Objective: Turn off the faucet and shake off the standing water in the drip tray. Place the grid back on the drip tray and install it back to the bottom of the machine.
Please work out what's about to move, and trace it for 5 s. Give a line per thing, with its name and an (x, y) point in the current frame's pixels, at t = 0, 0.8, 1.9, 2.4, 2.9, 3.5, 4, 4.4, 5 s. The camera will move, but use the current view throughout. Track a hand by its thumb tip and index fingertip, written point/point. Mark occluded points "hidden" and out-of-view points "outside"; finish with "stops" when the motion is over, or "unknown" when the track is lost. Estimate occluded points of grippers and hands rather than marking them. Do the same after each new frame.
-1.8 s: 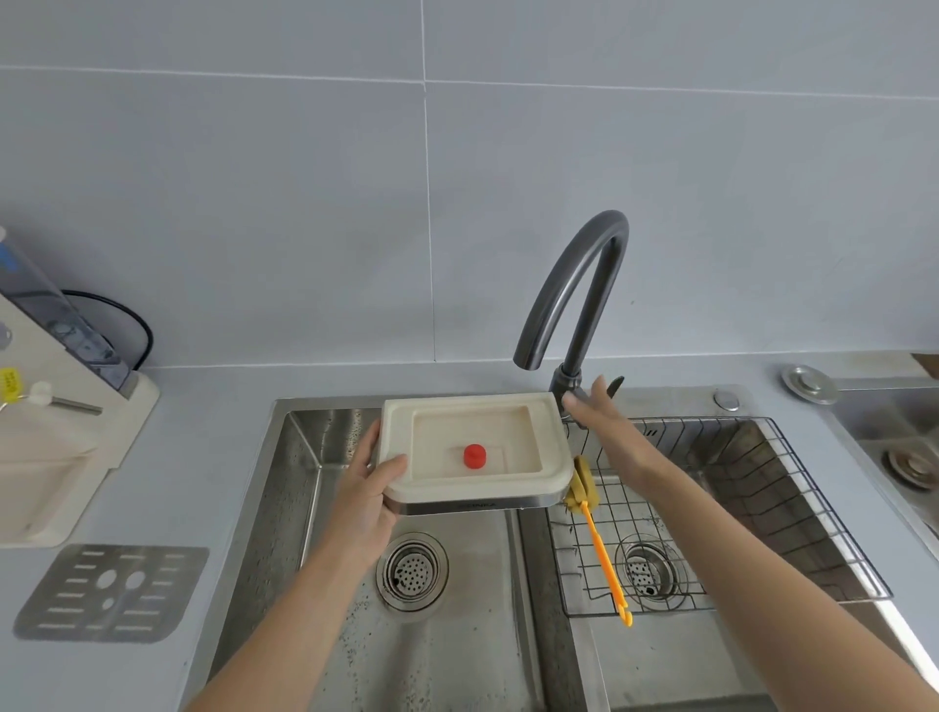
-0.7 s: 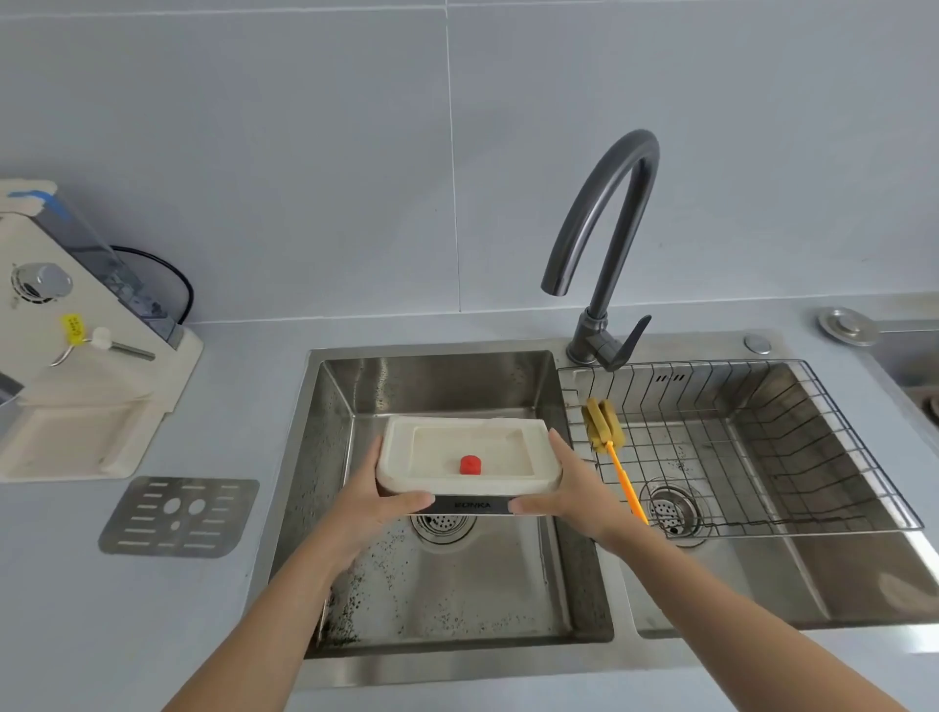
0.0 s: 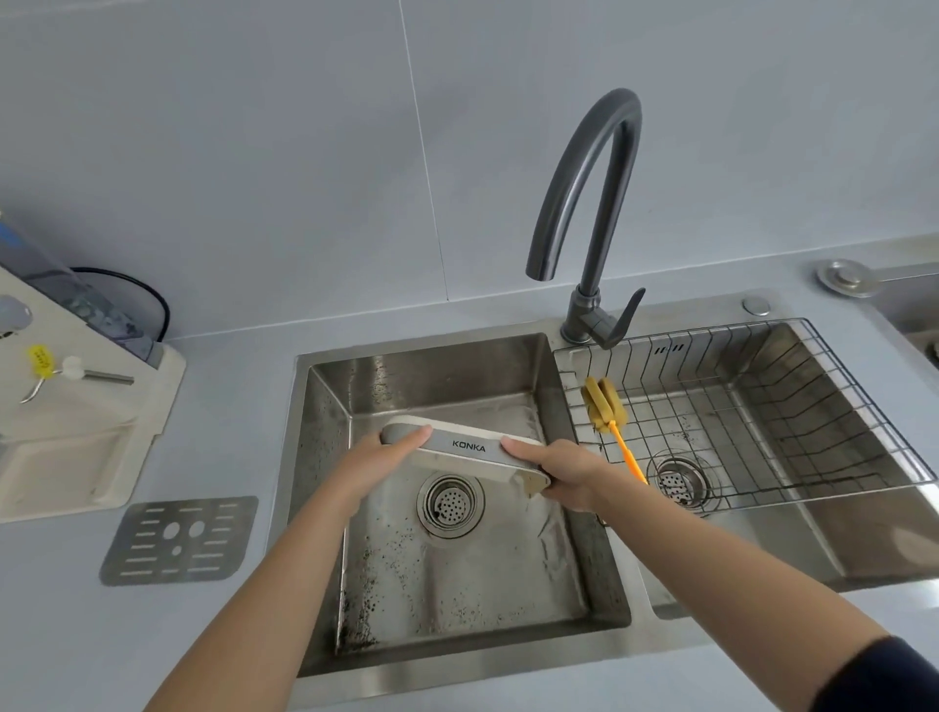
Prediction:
cream drip tray with red float: (465, 452) (466, 450) (476, 478) (459, 399) (469, 409) (394, 491) (209, 557) (121, 653) (128, 661)
left hand: (433, 424)/(416, 432) (432, 428)/(421, 472) (438, 461)/(418, 491) (377, 405)/(370, 381) (393, 432)/(377, 383) (290, 510)/(294, 480) (109, 564)/(116, 542) (9, 657)/(52, 633) (21, 665)/(37, 672)
right hand: (496, 445)/(503, 465) (496, 425)/(528, 442) (505, 447)/(546, 448) (527, 386)/(545, 354) (549, 397)/(536, 368) (470, 482)/(446, 443) (291, 536)/(260, 531) (168, 648)/(185, 622) (150, 672)/(209, 622)

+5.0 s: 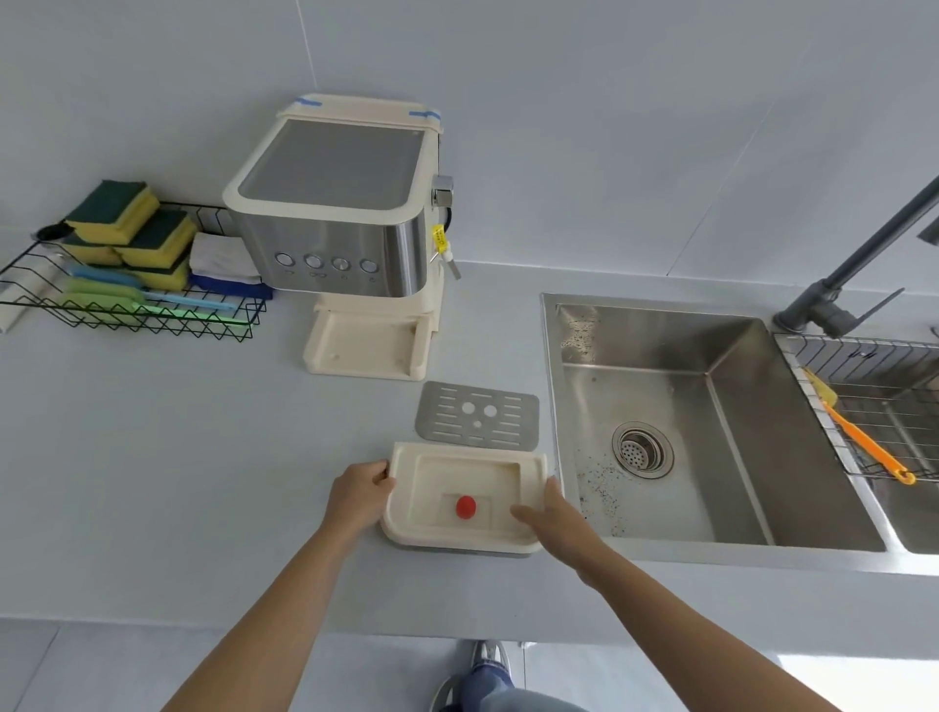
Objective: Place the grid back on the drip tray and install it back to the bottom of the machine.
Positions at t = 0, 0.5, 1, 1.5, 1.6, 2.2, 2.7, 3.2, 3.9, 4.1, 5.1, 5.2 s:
slotted metal grid: (477, 415) (478, 417) (481, 424) (479, 428) (480, 428) (479, 416) (489, 414) (473, 494) stops
left hand: (387, 480)/(391, 490) (453, 407)/(440, 374) (452, 433)/(459, 381) (451, 440)/(453, 387) (452, 440)/(452, 385) (453, 429)/(454, 370) (460, 407)/(442, 355) (429, 456)/(417, 443) (425, 467)/(412, 448) (424, 466)/(413, 441) (416, 473)/(400, 442) (412, 482)/(400, 452)
right hand: (510, 503)/(530, 481) (515, 423)/(532, 382) (517, 451)/(512, 392) (516, 453)/(525, 390) (515, 452)/(525, 389) (520, 431)/(521, 383) (527, 408)/(537, 377) (513, 485)/(529, 452) (507, 490)/(527, 463) (506, 490)/(527, 464) (517, 491)/(551, 455) (511, 503)/(535, 460)

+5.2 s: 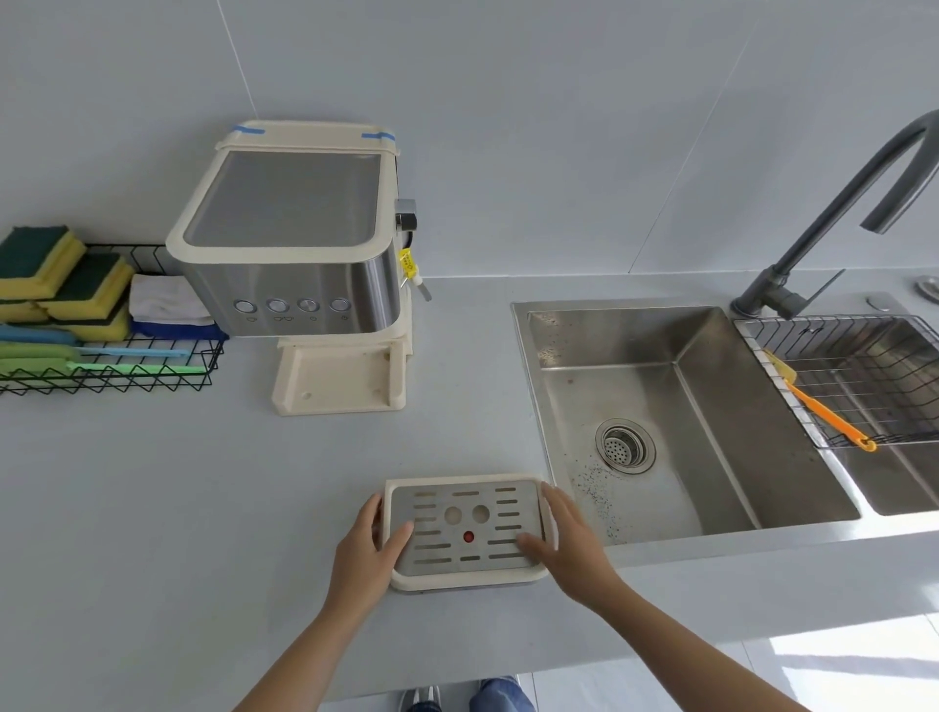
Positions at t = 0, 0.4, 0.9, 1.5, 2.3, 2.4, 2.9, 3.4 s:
cream drip tray with red float: (467, 534) (464, 533) (452, 496) (358, 431) (337, 416) (339, 415) (343, 400) (347, 395)
slotted metal grid: (467, 527) (464, 525) (453, 488) (353, 422) (330, 407) (332, 406) (337, 389) (342, 384)
left hand: (408, 521)/(390, 490) (406, 533)/(379, 489) (396, 500)/(365, 461) (337, 460)/(294, 398) (307, 444)/(286, 388) (309, 439)/(288, 383) (313, 416)/(287, 360) (317, 406)/(295, 364)
right hand: (513, 528)/(530, 479) (494, 563)/(519, 485) (487, 527)/(497, 448) (386, 455)/(396, 389) (354, 440)/(384, 376) (356, 439)/(387, 377) (363, 421)/(383, 380) (364, 407)/(377, 380)

